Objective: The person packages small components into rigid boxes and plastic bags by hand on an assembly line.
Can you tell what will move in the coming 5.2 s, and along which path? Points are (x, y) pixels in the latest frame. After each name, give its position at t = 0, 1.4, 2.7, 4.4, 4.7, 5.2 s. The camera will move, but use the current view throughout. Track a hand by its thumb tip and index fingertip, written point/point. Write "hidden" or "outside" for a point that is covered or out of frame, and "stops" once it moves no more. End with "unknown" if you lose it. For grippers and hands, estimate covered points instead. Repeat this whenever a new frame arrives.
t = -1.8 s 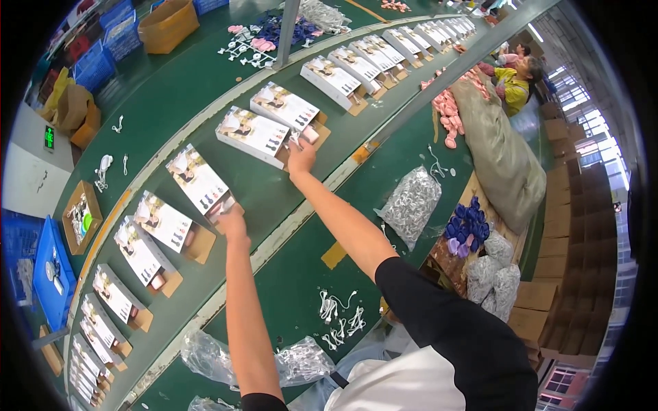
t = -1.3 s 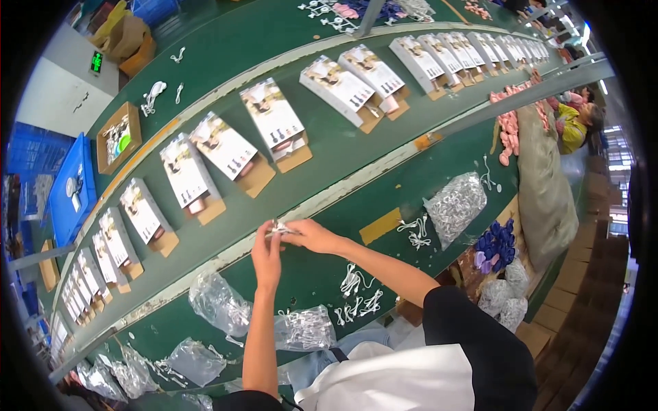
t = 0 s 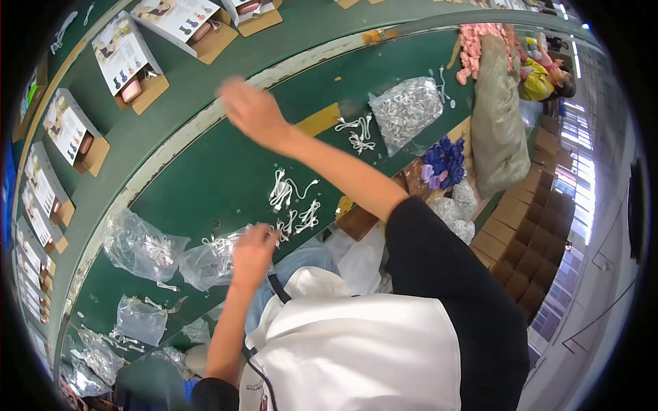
coiled white cable: (280, 232) (191, 257) (109, 141) (144, 112) stops
coiled white cable: (307, 217) (250, 210) (205, 140) hidden hidden hidden
small bunch of white cables: hidden hidden hidden (289, 295) (291, 276) (281, 274)
left hand: (269, 244)/(272, 236) (188, 250)/(196, 251) (113, 141)/(114, 141) (79, 208)/(83, 196) (131, 256)/(126, 247) (242, 232)/(230, 233)
right hand: (226, 112)/(225, 98) (259, 214)/(261, 208) (202, 151)/(199, 150) (187, 276)/(183, 267) (285, 267)/(289, 262) (279, 270)/(287, 269)

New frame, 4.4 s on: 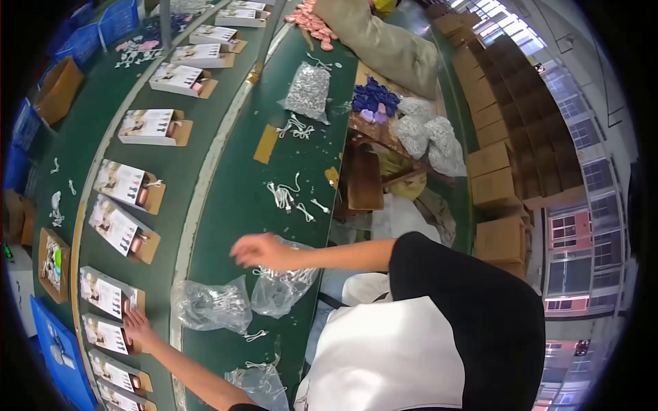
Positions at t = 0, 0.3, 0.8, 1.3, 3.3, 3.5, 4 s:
small bunch of white cables: (320, 206) (312, 200) (311, 219) (298, 226) (288, 153) (297, 199) (234, 218)
small bunch of white cables: hidden hidden (257, 213) (240, 253) (297, 381) (321, 404) (243, 388)
left hand: (124, 321)/(124, 311) (183, 275)/(176, 273) (263, 216)/(255, 221) (243, 260)/(241, 259) (288, 391)/(286, 380) outside/(310, 409) (226, 393)/(229, 387)
right hand: (239, 259)/(233, 253) (308, 209)/(306, 200) (311, 230)/(315, 220) (295, 240)/(299, 232) (289, 163)/(292, 161) (292, 206)/(293, 203) (233, 227)/(235, 224)

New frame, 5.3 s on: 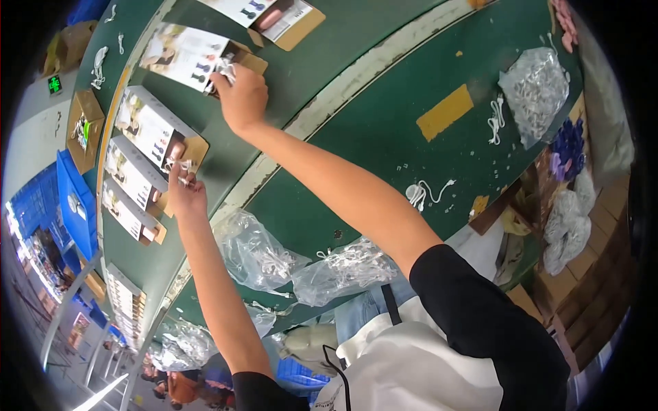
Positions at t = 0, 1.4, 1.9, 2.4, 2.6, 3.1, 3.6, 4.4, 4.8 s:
clear plastic bag partly filled with white cables: (257, 252) (257, 252) (257, 252) (257, 252) (257, 252) (250, 244) (248, 249) (238, 269) (237, 281)
small bunch of white cables: (224, 71) (186, 144) (192, 157) (199, 174) (203, 182) (341, 260) (296, 275) (236, 262) (247, 253)
small bunch of white cables: (185, 170) (159, 196) hidden hidden hidden hidden hidden hidden hidden
left hand: (173, 163)/(176, 167) (163, 197)/(160, 195) (176, 169)/(179, 168) (208, 222)/(208, 221) (211, 316)/(213, 314) (248, 245)/(253, 233) (262, 244)/(258, 237) (233, 260)/(232, 253) (219, 288)/(215, 286)
right hand: (213, 77)/(223, 77) (191, 153)/(199, 151) (203, 119)/(208, 121) (223, 103)/(226, 99) (214, 187)/(223, 194) (345, 269)/(341, 270) (306, 278)/(304, 279) (244, 271)/(238, 263) (247, 264)/(251, 256)

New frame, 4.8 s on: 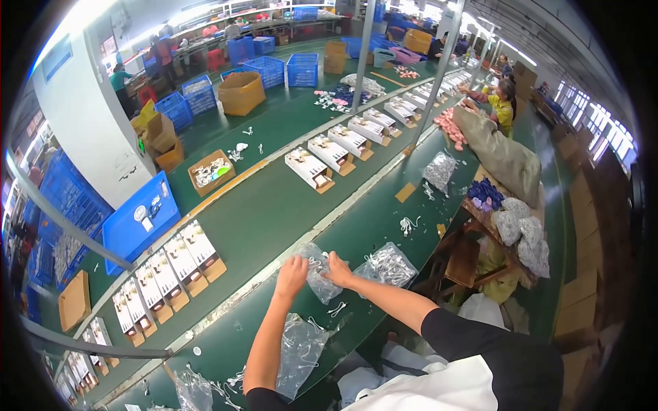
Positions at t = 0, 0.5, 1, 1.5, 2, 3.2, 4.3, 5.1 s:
small bunch of white cables: (327, 257) (367, 296) (358, 340) (264, 334) (271, 272) (256, 252) (260, 243) (237, 316)
bunch of coiled white cables: hidden (267, 361) (247, 382) (247, 348) (236, 298) (241, 261) (249, 258) (215, 346)
left hand: (305, 270)/(303, 267) (270, 363)/(275, 363) (250, 386)/(257, 386) (252, 354)/(257, 355) (239, 302)/(246, 301) (242, 265)/(241, 266) (250, 263)/(250, 262) (209, 347)/(210, 335)
right hand: (320, 275)/(329, 260) (363, 302)/(369, 302) (360, 346)/(358, 348) (258, 343)/(259, 338) (261, 284)/(263, 283) (253, 254)/(252, 258) (250, 246)/(252, 249) (225, 326)/(232, 331)

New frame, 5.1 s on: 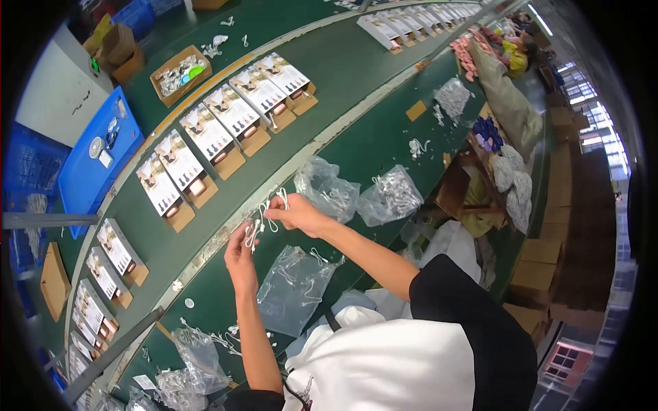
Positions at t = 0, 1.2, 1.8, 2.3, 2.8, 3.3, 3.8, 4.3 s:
small bunch of white cables: (280, 201) (395, 330) (426, 291) (397, 222) (336, 156) (348, 154) (348, 150) (287, 94)
bunch of coiled white cables: (252, 233) (337, 349) (362, 325) (339, 279) (321, 190) (316, 197) (309, 175) (263, 121)
left hand: (246, 235)/(246, 222) (333, 352)/(337, 337) (359, 324)/(360, 310) (336, 281)/(334, 267) (310, 196)/(309, 188) (323, 198)/(313, 199) (316, 173)/(313, 182) (270, 116)/(268, 125)
right hand: (266, 212)/(273, 217) (393, 328)/(387, 332) (425, 288)/(420, 294) (385, 233)/(386, 235) (340, 165)/(344, 158) (350, 161)/(356, 154) (349, 158)/(355, 155) (287, 101)/(292, 99)

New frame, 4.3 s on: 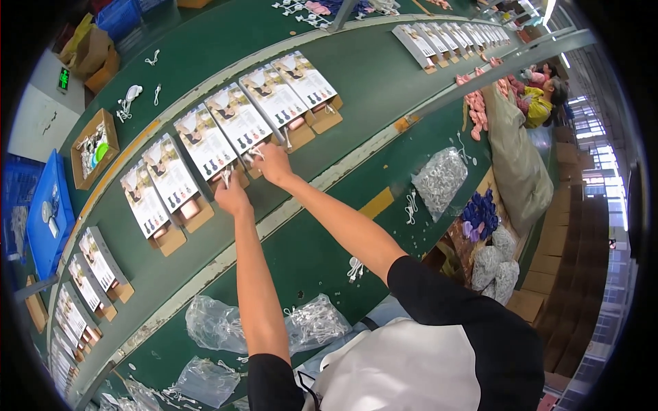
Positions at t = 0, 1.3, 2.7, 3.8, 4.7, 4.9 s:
clear plastic bag partly filled with white cables: (217, 325) (217, 325) (227, 338) (223, 362) (230, 391) (230, 391)
bunch of coiled white cables: hidden hidden hidden (212, 398) (198, 391) (203, 378)
left hand: (232, 176)/(231, 182) (204, 357)/(202, 347) (234, 345)/(232, 340) (211, 403)/(206, 398) (209, 395)/(203, 385) (208, 379)/(204, 370)
right hand: (252, 162)/(259, 160) (221, 224)/(219, 207) (261, 363)/(253, 353) (221, 334)/(222, 332) (206, 391)/(203, 384) (213, 383)/(210, 375)

